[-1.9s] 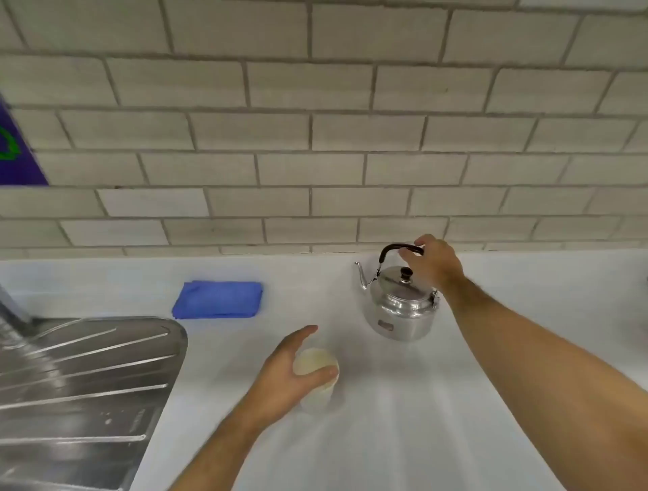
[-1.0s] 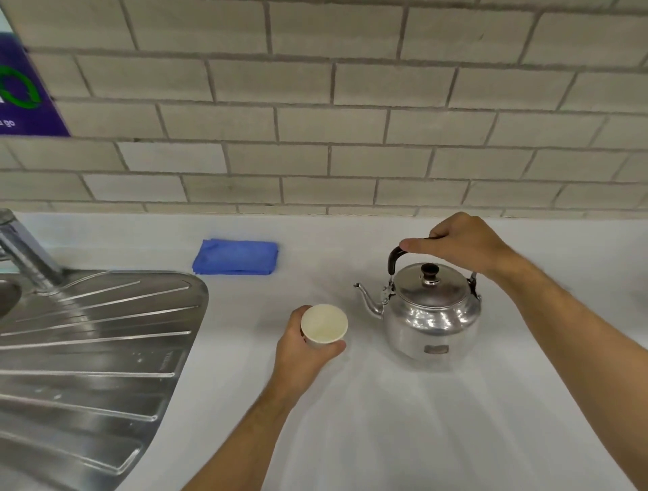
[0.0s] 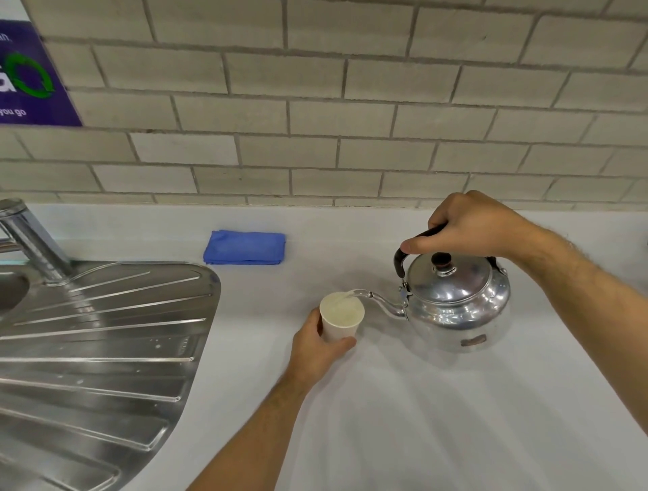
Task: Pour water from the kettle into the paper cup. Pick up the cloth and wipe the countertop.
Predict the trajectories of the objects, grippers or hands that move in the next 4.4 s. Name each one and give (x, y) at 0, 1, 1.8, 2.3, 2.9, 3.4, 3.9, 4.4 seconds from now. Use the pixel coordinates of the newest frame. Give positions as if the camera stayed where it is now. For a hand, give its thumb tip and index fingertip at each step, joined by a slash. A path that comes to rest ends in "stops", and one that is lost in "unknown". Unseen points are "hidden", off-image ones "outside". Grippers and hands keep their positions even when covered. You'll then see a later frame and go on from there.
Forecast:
silver metal kettle: (457, 303) (470, 301) (473, 299) (467, 301) (435, 314) (429, 267) (420, 259) (420, 259)
left hand: (355, 342)/(335, 304) (353, 343)/(335, 309) (354, 344)/(334, 308) (354, 344)/(334, 308) (354, 345)/(333, 307) (353, 346)/(333, 308) (353, 346)/(337, 310) (315, 343)/(319, 309)
right hand: (404, 250)/(459, 241) (407, 253)/(461, 239) (405, 251)/(456, 241) (405, 253)/(456, 242) (408, 252)/(462, 250) (420, 207)/(463, 225) (416, 201)/(451, 215) (408, 197)/(414, 189)

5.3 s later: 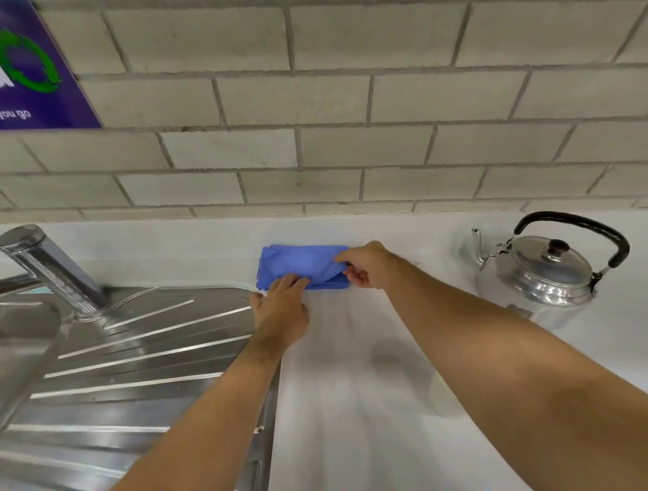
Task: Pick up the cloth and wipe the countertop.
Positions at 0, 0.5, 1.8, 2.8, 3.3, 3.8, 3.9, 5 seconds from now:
blue folded cloth: (305, 264) (320, 260) (377, 397) outside outside (499, 386) (486, 372) (409, 302)
left hand: (297, 301)/(306, 275) (317, 296)/(300, 248) (432, 420)/(364, 341) outside/(496, 449) (479, 477)/(482, 473) (406, 397)/(390, 353) stops
right hand: (336, 262)/(344, 265) (338, 266)/(333, 241) (480, 442)/(499, 367) (530, 449)/(504, 403) (525, 483)/(503, 448) (471, 374)/(465, 334) (461, 368)/(450, 327) (403, 315)/(381, 299)

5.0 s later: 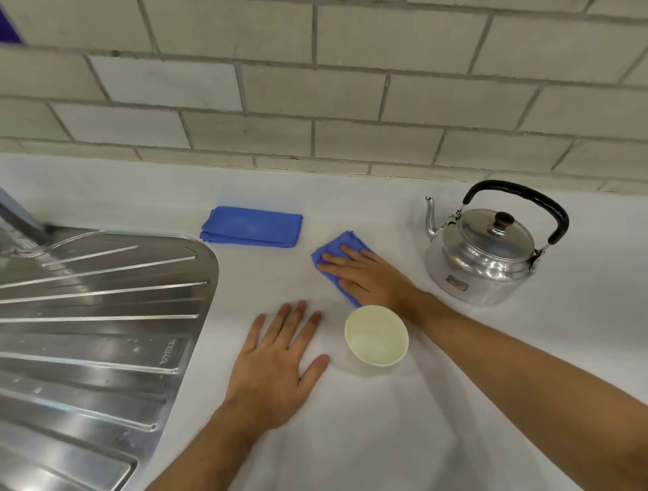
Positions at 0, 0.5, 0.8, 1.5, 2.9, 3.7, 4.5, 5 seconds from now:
blue folded cloth: (349, 265) (371, 279) (356, 276) (236, 424) (533, 487) (503, 377) (543, 350) outside
left hand: (323, 355)/(316, 308) (380, 275)/(382, 248) (372, 290)/(371, 257) (261, 441)/(261, 372) outside/(543, 420) (334, 400)/(324, 362) (334, 399)/(323, 361) (322, 399)/(319, 361)
right hand: (342, 277)/(323, 261) (430, 321)/(434, 302) (411, 325)/(433, 297) (410, 326)/(435, 304) (565, 444)/(534, 427) (450, 376)/(455, 336) (499, 352)/(494, 315) outside/(501, 458)

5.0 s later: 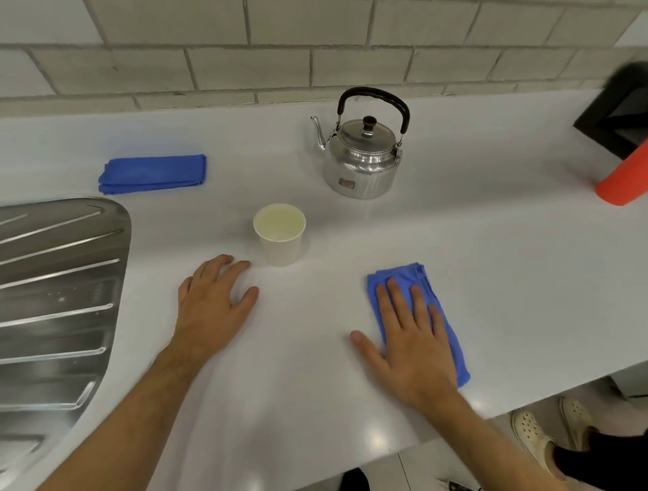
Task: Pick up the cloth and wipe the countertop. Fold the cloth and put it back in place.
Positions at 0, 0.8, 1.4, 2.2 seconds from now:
blue folded cloth: (417, 324) (184, 319) (159, 247) (152, 167)
left hand: (251, 289)/(244, 264) (154, 295)/(142, 293) (99, 244)/(106, 236) (109, 179)/(116, 171)
right hand: (359, 331)/(384, 285) (180, 312)/(172, 296) (201, 245)/(202, 225) (197, 160)/(190, 153)

